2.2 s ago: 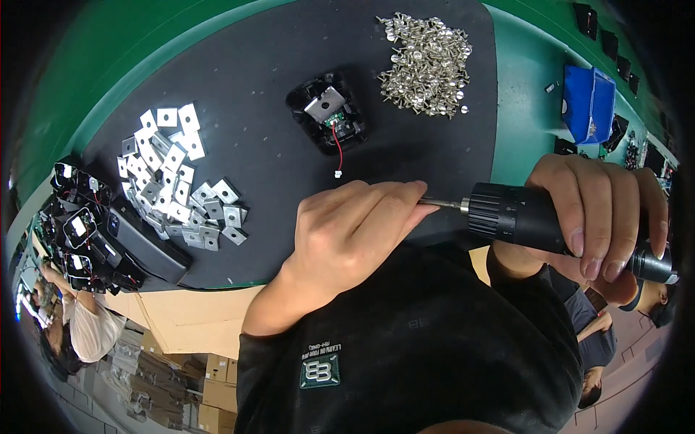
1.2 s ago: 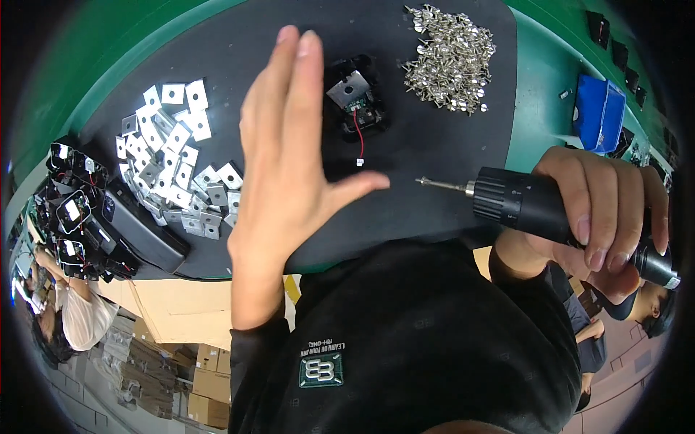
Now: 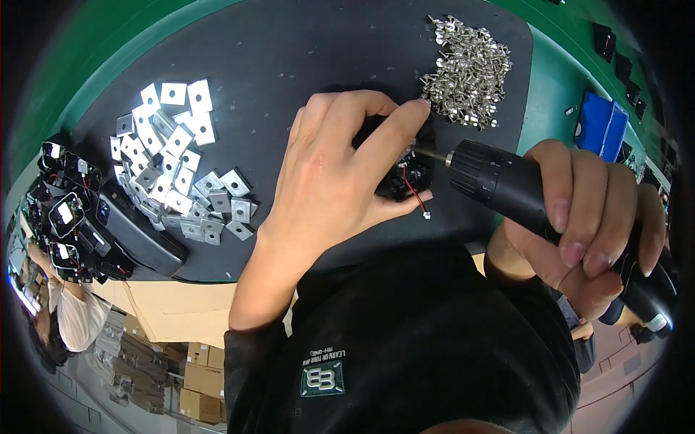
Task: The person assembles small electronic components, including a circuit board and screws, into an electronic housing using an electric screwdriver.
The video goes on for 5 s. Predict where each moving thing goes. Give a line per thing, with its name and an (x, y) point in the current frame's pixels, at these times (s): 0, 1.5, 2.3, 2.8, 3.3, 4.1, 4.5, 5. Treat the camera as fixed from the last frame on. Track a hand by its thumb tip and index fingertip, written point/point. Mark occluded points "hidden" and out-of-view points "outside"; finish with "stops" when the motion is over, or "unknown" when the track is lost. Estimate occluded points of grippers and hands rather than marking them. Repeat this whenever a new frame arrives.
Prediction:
black electric screwdriver: (543, 202) (595, 163) (622, 191) (600, 184) (596, 186) (606, 230) (608, 223) (608, 214)
black housing with circuit board and red wire: (395, 158) (85, 283) hidden hidden hidden hidden hidden hidden
black housing with circuit board and red wire: hidden outside outside outside outside outside hidden (379, 50)
metal plate with hole: hidden hidden (245, 233) (228, 244) (257, 252) hidden hidden (381, 64)
small silver screw: hidden hidden (507, 123) (505, 135) (505, 139) (515, 191) (526, 181) (518, 162)
left hand: (406, 184)/(418, 111) (81, 275)/(83, 282) (73, 308)/(69, 308) (255, 236)/(231, 224) (276, 235)/(259, 226) unknown
right hand: (600, 315)/(646, 270) (649, 225)/(655, 190) (638, 214)/(656, 180) (636, 235)/(644, 213) (635, 243)/(641, 221) (575, 274)/(611, 230) (575, 270)/(612, 232) (605, 261)/(629, 221)

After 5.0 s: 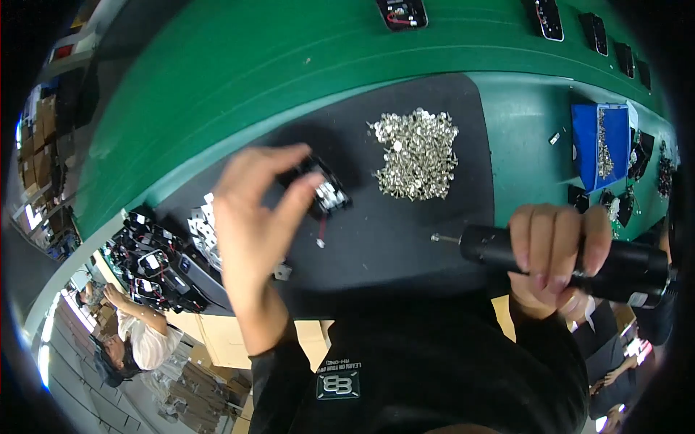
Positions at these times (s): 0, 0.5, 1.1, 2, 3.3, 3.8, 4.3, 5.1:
black electric screwdriver: (559, 260) (542, 272) (548, 322) (524, 312) (431, 272) (417, 284) (498, 262) (489, 288)
black housing with circuit board and red wire: (318, 184) (327, 199) (336, 215) (336, 215) (365, 229) (356, 225) (174, 296) hidden
metal plate with hole: (325, 191) (329, 200) (333, 210) (333, 210) hidden hidden (167, 294) hidden
small silver screw: (435, 237) (421, 249) (413, 306) hidden hidden hidden hidden hidden
left hand: (309, 173)/(296, 149) (384, 257)/(360, 219) (424, 311)/(414, 288) (416, 293)/(412, 278) (381, 240)/(367, 189) (380, 240)/(360, 186) (194, 289)/(153, 289) (137, 283)/(129, 283)
right hand: (555, 313)/(592, 262) (586, 348)/(629, 292) (566, 404)/(604, 363) (555, 397)/(601, 348) (455, 346)/(497, 307) (414, 336)/(451, 312) (514, 312)/(538, 239) (477, 333)/(515, 265)

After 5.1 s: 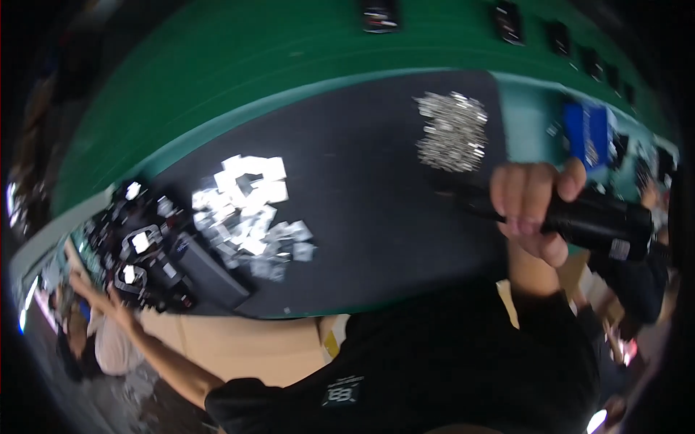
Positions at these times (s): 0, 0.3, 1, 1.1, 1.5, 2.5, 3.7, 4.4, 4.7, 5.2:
black electric screwdriver: (559, 215) (599, 198) (581, 181) (589, 191) (597, 210) (593, 197) (579, 246) (569, 242) (558, 223) (534, 201)
black housing with circuit board and red wire: (379, 14) (379, 14) (379, 14) (379, 14) (379, 14) (354, 8) (399, 176) (399, 176) (398, 193) (413, 205)
metal plate with hole: hidden (312, 250) (312, 250) (314, 251) (333, 245) (350, 5) (401, 176) (401, 176) (393, 181) (416, 194)
small silver screw: hidden hidden (495, 160) (497, 163) (501, 176) (509, 176) (485, 236) (463, 231) (456, 209) (430, 188)
left hand: (113, 266)/(104, 266) (96, 320)/(88, 318) (323, 260)/(298, 245) (317, 260)/(299, 246) (324, 252)/(317, 245) (341, 9)/outside (467, 242)/(462, 224) (452, 250)/(448, 205) (403, 220)/(383, 147) (422, 229)/(416, 170)
right hand: (553, 262)/(576, 190) (615, 222)/(632, 170) (620, 217)/(630, 175) (630, 237)/(643, 190) (634, 261)/(649, 216) (616, 230)/(617, 184) (623, 297)/(641, 233) (604, 300)/(637, 248) (600, 279)/(629, 224) (570, 266)/(598, 205)

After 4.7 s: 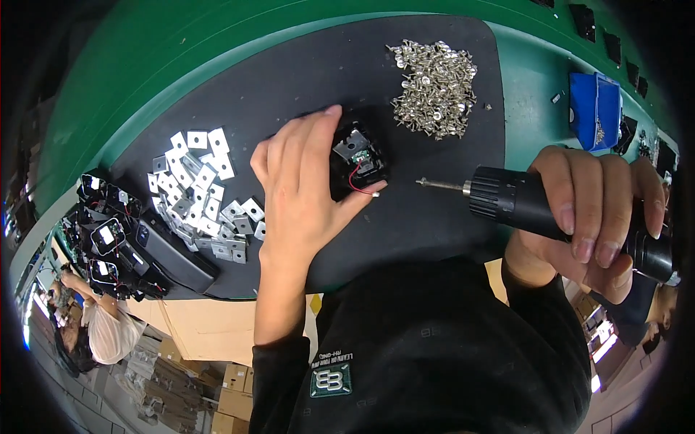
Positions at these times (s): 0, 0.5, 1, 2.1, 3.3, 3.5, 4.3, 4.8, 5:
black electric screwdriver: (559, 208) (530, 179) (519, 174) (608, 162) (607, 156) (608, 164) (603, 183) (614, 189) (614, 187)
black housing with circuit board and red wire: (356, 159) (374, 172) (374, 172) (378, 161) (93, 276) hidden hidden hidden hidden
metal plate with hole: (351, 145) (379, 159) (379, 161) (372, 152) hidden hidden hidden hidden hidden
metal plate with hole: (265, 230) (265, 230) (265, 230) (265, 230) (265, 230) (265, 230) (271, 228) (334, 97) outside
small silver screw: (421, 181) (379, 155) hidden hidden hidden hidden hidden hidden hidden
small silver screw: hidden hidden hidden hidden hidden hidden (489, 135) (496, 138) (513, 131)
left hand: (369, 189)/(333, 106) (390, 199)/(377, 131) (395, 199)/(379, 133) (384, 188)/(358, 115) (92, 267)/(90, 276) (81, 282)/(71, 286) (285, 236)/(267, 227) (326, 110)/(316, 100) outside
right hand: (606, 291)/(650, 227) (573, 280)/(624, 201) (552, 287)/(612, 214) (622, 167)/(648, 126) (637, 173)/(645, 138) (643, 194)/(654, 155) (633, 215)/(652, 173) (625, 219)/(644, 172) (621, 214)/(638, 172)

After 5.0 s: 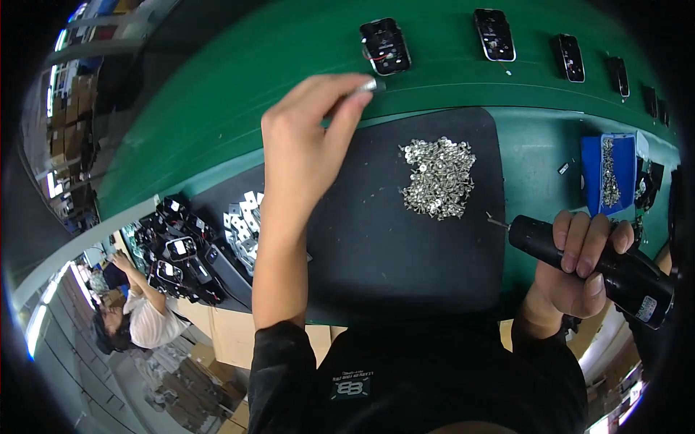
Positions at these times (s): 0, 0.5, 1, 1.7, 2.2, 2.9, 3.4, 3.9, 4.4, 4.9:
black electric screwdriver: (589, 263) (600, 251) (599, 254) (520, 303) (489, 325) (484, 310) (446, 282) (433, 277) (429, 281) (529, 280)
black housing with circuit board and red wire: (384, 47) (384, 47) (361, 74) (361, 223) (361, 223) (361, 223) (386, 245) (387, 245) (387, 251) (152, 263)
metal plate with hole: (370, 86) (383, 43) (361, 66) (366, 219) (366, 219) (383, 229) (395, 236) (396, 239) (235, 256) (151, 261)
small silver screw: (490, 217) (510, 204) (507, 207) (420, 257) (396, 291) (390, 273) (363, 247) hidden hidden hidden
left hand: (364, 100)/(359, 89) (373, 48)/(365, 39) (349, 70)/(338, 52) (415, 264)/(412, 246) (416, 289)/(404, 273) (397, 268)/(365, 218) (405, 261)/(392, 212) (410, 261)/(396, 211) (411, 263)/(393, 213) (168, 260)/(139, 259)
right hand: (591, 289)/(621, 243) (604, 283)/(629, 240) (603, 290)/(629, 245) (521, 377)/(581, 324) (505, 410)/(567, 367) (499, 396)/(548, 357) (459, 360)/(491, 312) (444, 342)/(466, 306) (453, 329)/(479, 300) (554, 304)/(576, 254)

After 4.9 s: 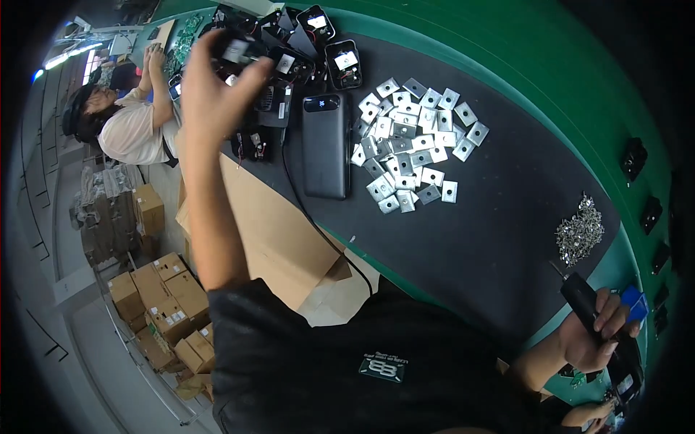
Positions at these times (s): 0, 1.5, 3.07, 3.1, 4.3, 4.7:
black electric screwdriver: (601, 329) (622, 330) (602, 343) (603, 344) (581, 357) (589, 332)
black housing with circuit board and red wire: hidden (629, 164) (616, 130) (613, 129) (524, 207) (524, 207)
metal plate with hole: hidden (429, 181) (612, 122) (609, 123) (528, 202) (528, 202)
small silver screw: hidden (594, 253) (549, 269) (549, 269) hidden (535, 253)
left hand: (265, 65)/(224, 35) (405, 202)/(439, 183) (608, 118)/(613, 106) (606, 118)/(609, 107) (514, 289)/(530, 284) (493, 279)/(503, 273)
right hand: (610, 348)/(630, 327) (627, 351)/(645, 337) (583, 361)/(607, 347) (583, 362)/(607, 348) (590, 411)/(619, 382) (591, 369)/(617, 341)

